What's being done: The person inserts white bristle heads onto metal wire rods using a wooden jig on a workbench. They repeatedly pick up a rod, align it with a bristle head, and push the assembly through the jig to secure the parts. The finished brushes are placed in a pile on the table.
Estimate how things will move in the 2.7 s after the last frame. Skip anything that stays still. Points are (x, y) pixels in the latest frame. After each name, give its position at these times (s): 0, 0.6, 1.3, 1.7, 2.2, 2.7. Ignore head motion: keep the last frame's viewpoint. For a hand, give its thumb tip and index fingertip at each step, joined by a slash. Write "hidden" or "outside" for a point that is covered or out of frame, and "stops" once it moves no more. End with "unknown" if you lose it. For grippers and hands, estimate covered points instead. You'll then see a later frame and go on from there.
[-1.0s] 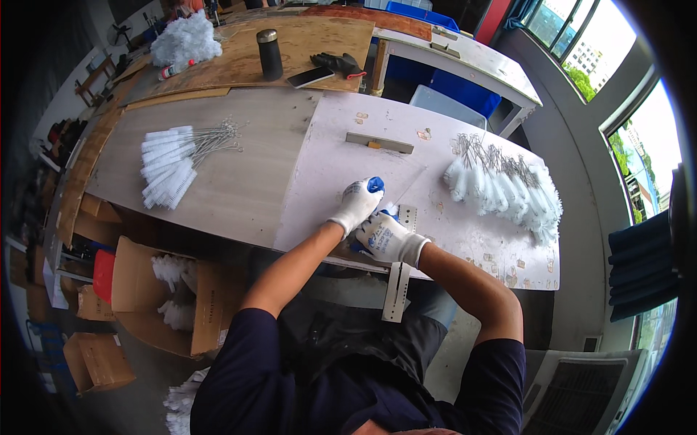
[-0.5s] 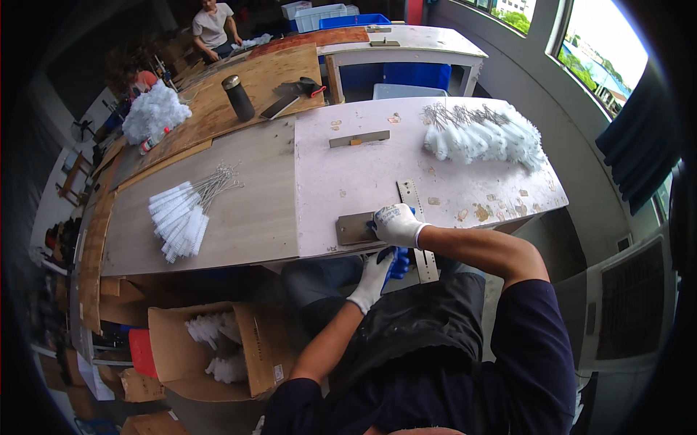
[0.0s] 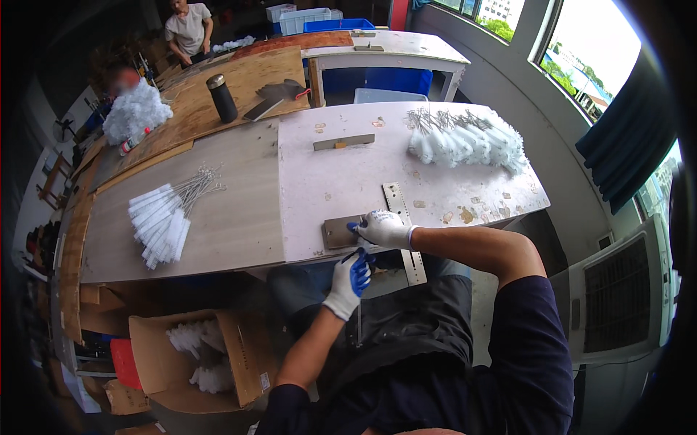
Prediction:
white bristle brush with wire handle: (362, 250) (348, 243) (326, 240) (330, 226) (365, 222) (348, 213)
left hand: (361, 250)/(369, 259) (342, 251)/(345, 263) (312, 250)/(312, 245) (309, 203)/(313, 197) (361, 176)/(364, 180) (205, 212)/(194, 201)
right hand: (357, 231)/(369, 232) (366, 242)/(365, 226) (353, 242)/(363, 232) (363, 243)/(366, 229) (369, 241)/(372, 227) (369, 239)/(366, 223)

